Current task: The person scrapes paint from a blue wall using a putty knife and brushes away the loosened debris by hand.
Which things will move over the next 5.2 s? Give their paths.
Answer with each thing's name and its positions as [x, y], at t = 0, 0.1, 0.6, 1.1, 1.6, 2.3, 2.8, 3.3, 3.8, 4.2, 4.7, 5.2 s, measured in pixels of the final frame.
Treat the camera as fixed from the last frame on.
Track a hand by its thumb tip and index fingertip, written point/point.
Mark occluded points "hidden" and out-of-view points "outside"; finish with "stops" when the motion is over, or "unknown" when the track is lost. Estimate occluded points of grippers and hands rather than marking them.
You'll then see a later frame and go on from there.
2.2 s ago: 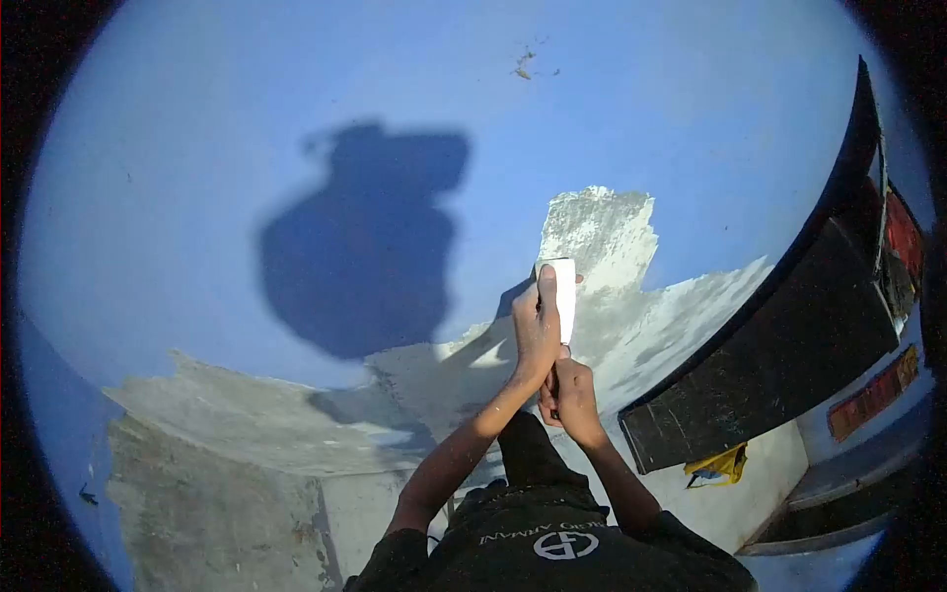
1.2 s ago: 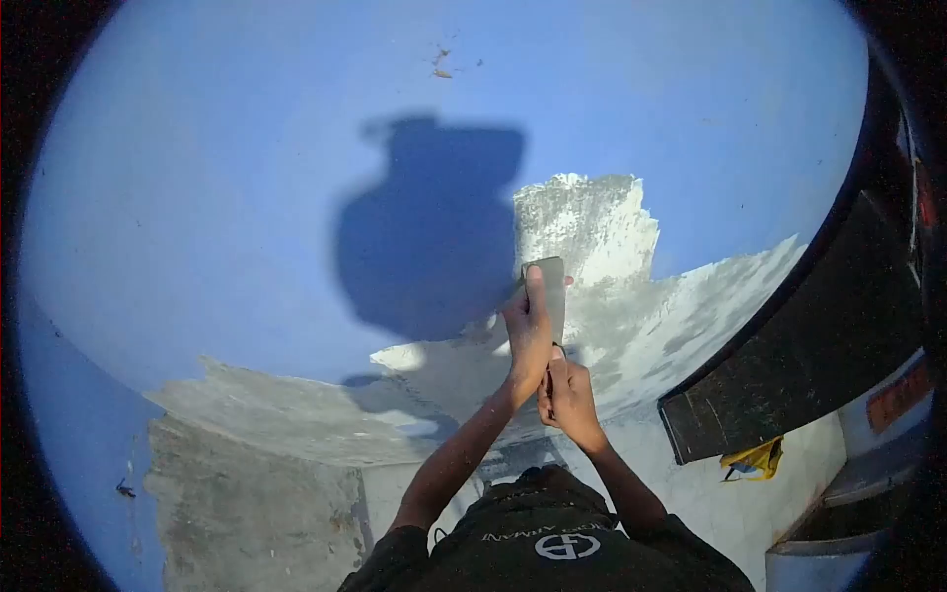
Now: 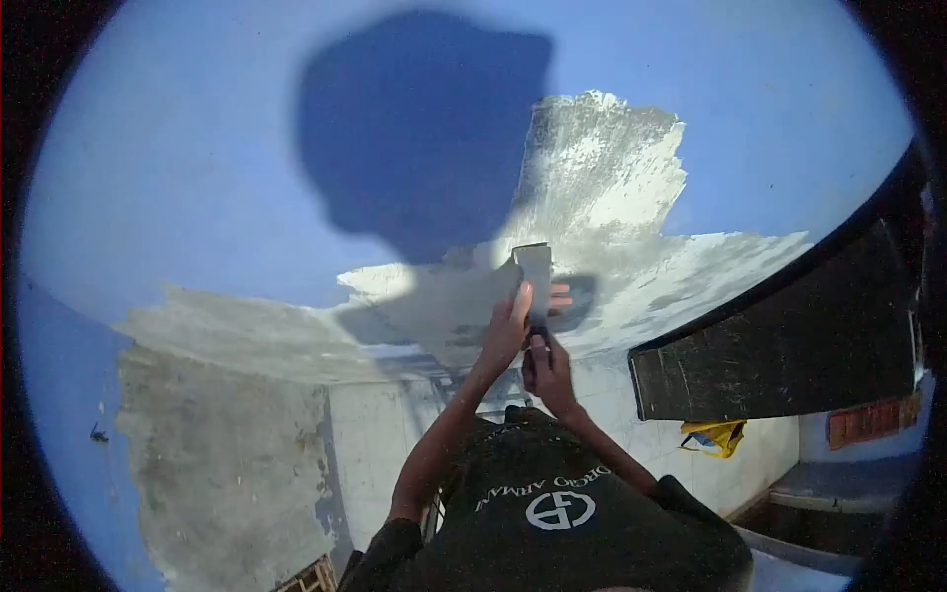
metal putty knife with black handle: [539, 303] [519, 296] [512, 287] [517, 285] [520, 280] [519, 283] [518, 289] [523, 280] [515, 283] [515, 285] [522, 282] [524, 242]
left hand: [526, 288]/[543, 279] [511, 261]/[532, 263] [498, 251]/[521, 273] [505, 255]/[531, 272] [506, 243]/[533, 264] [504, 251]/[533, 265] [500, 255]/[530, 270] [507, 252]/[535, 266] [496, 256]/[528, 269] [496, 259]/[528, 273] [502, 254]/[534, 269] [490, 205]/[537, 224]
right hand: [538, 339]/[527, 349] [513, 335]/[503, 352] [495, 330]/[479, 348] [507, 322]/[491, 341] [510, 321]/[493, 347] [513, 333]/[498, 355] [518, 331]/[504, 362] [513, 330]/[504, 357] [514, 333]/[496, 362] [512, 333]/[499, 360] [515, 330]/[505, 353] [509, 311]/[507, 330]

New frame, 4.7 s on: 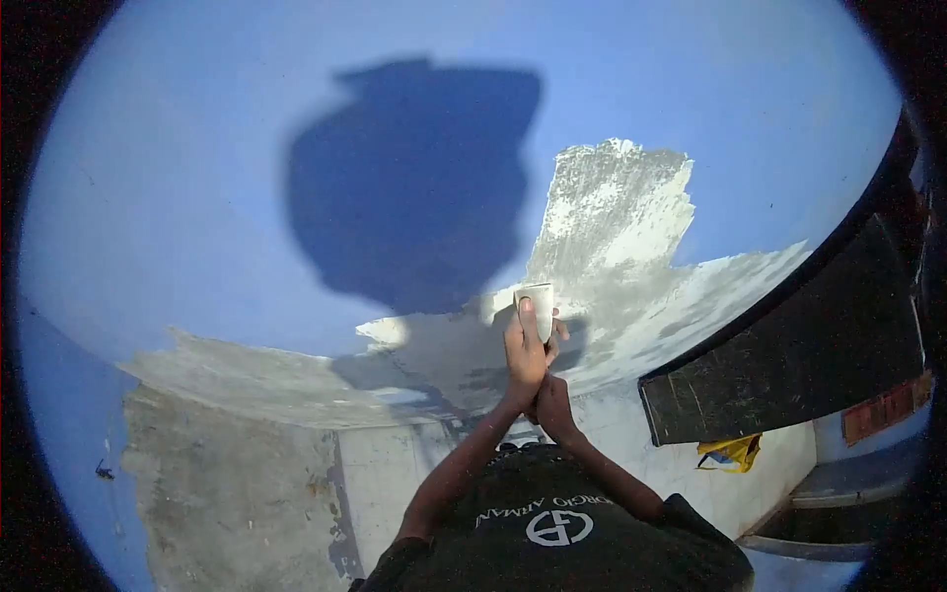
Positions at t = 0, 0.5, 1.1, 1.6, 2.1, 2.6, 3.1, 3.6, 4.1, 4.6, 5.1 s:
metal putty knife with black handle: [543, 326] [546, 287] [543, 329] [541, 306] [548, 320] [545, 333] [553, 316] [548, 328] [556, 312] [555, 321] [558, 313]
left hand: [525, 300]/[554, 312] [517, 255]/[560, 270] [525, 306]/[551, 322] [524, 279]/[555, 294] [529, 290]/[559, 307] [531, 310]/[559, 327] [536, 289]/[562, 306] [537, 302]/[563, 315] [537, 280]/[567, 298] stops
right hand: [537, 372]/[528, 395] [532, 355]/[531, 373] [545, 374]/[530, 401] [536, 357]/[526, 379] [543, 370]/[528, 397] [539, 381]/[527, 395] [534, 374]/[527, 392] [538, 380]/[531, 392] [550, 361]/[536, 396] [556, 362]/[545, 395] [557, 363]/[551, 395]

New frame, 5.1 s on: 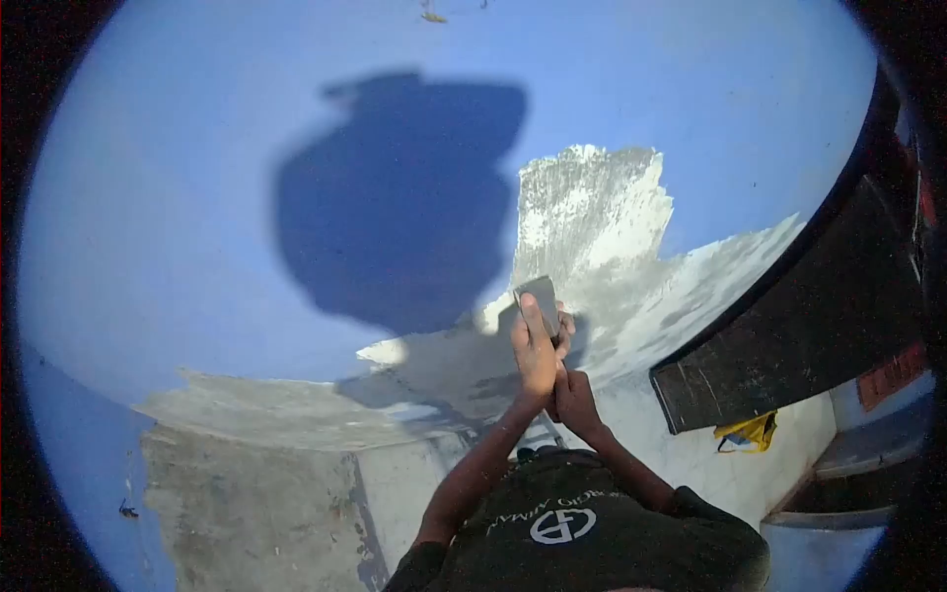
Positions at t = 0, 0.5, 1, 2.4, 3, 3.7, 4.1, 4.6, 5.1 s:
metal putty knife with black handle: [547, 320] [545, 313] [542, 327] [542, 323] [525, 313] [529, 343] [536, 333] [546, 333] [543, 312]
left hand: [525, 297]/[558, 306] [520, 281]/[557, 296] [520, 301]/[555, 312] [518, 296]/[552, 309] [502, 293]/[537, 300] [508, 314]/[542, 326] [516, 301]/[552, 311] [526, 305]/[555, 311] [523, 282]/[556, 289]
right hand: [553, 367]/[551, 399] [550, 363]/[542, 388] [547, 371]/[538, 403] [546, 369]/[536, 405] [521, 363]/[511, 391] [530, 393]/[518, 418] [539, 379]/[531, 400] [543, 382]/[538, 392] [549, 360]/[542, 377]

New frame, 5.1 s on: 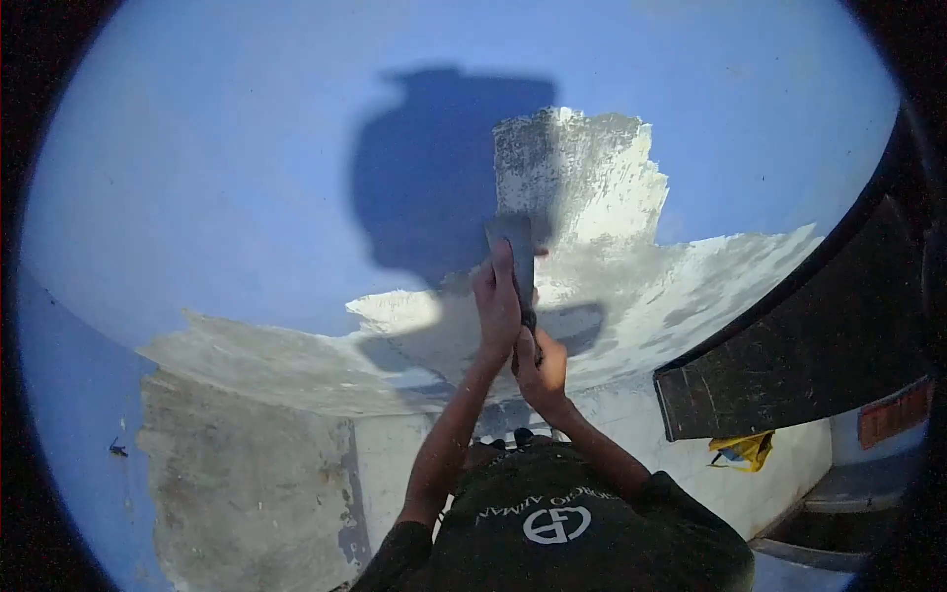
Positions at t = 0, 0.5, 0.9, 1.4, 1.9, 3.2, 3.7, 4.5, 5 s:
metal putty knife with black handle: [522, 278] [532, 301] [535, 298] [529, 291] [524, 300] [529, 287] [525, 281] [529, 279] [532, 263]
left hand: [500, 244]/[537, 257] [510, 273]/[541, 287] [509, 267]/[536, 284] [498, 254]/[533, 281] [493, 267]/[527, 290] [500, 236]/[536, 261] [502, 236]/[533, 270] [506, 233]/[533, 260] [501, 211]/[535, 250]
right hand: [525, 329]/[518, 347] [539, 348]/[536, 355] [539, 338]/[538, 349] [530, 342]/[525, 354] [526, 345]/[523, 361] [523, 338]/[516, 359] [520, 333]/[514, 359] [530, 328]/[522, 361] [529, 319]/[521, 350]

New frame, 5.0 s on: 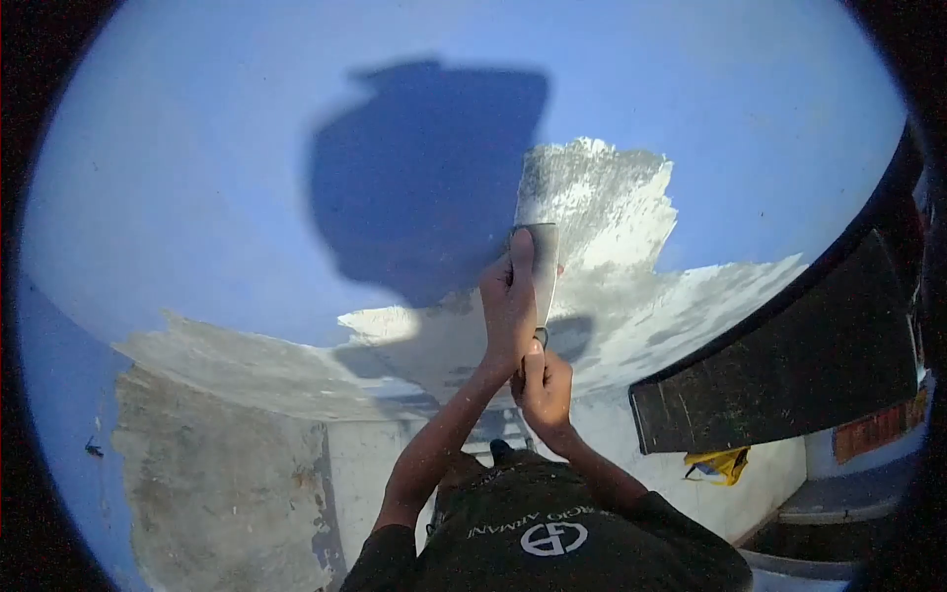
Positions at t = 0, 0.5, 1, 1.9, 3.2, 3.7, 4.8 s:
metal putty knife with black handle: [543, 290] [550, 283] [556, 253] [547, 258] [573, 241] [568, 218] [569, 255]
left hand: [520, 237]/[547, 277] [531, 218]/[555, 263] [537, 195]/[567, 235] [528, 204]/[556, 234] [552, 168]/[551, 224] [536, 150]/[558, 189] [550, 189]/[560, 247]
right hand: [535, 345]/[524, 374] [534, 339]/[520, 369] [552, 316]/[530, 358] [538, 323]/[523, 368] [570, 300]/[553, 353] [571, 286]/[553, 342] [576, 310]/[559, 361]

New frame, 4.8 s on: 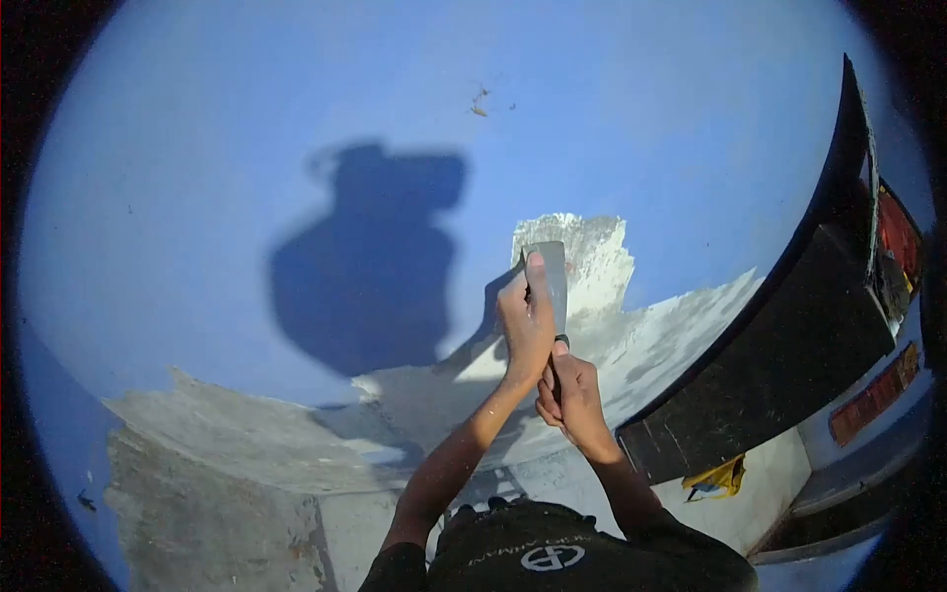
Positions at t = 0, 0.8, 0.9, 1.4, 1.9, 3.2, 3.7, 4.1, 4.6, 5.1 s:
metal putty knife with black handle: [556, 302] [523, 428] [517, 409] [515, 394] [492, 387] [494, 391] [500, 376] [501, 377] [511, 368] [504, 380]
left hand: [539, 254]/[548, 297] [378, 522]/[375, 515] [406, 484]/[401, 477] [506, 368]/[519, 366] [492, 358]/[500, 362] [493, 358]/[505, 374] [502, 344]/[516, 358] [504, 346]/[517, 361] [510, 339]/[523, 352] [505, 347]/[519, 358]
right hand: [566, 341]/[558, 384] [534, 454]/[542, 471] [528, 443]/[532, 457] [526, 421]/[524, 441] [491, 429]/[481, 445] [480, 434]/[468, 453] [480, 420]/[469, 444] [485, 421]/[473, 444] [499, 415]/[488, 442] [497, 416]/[488, 442]

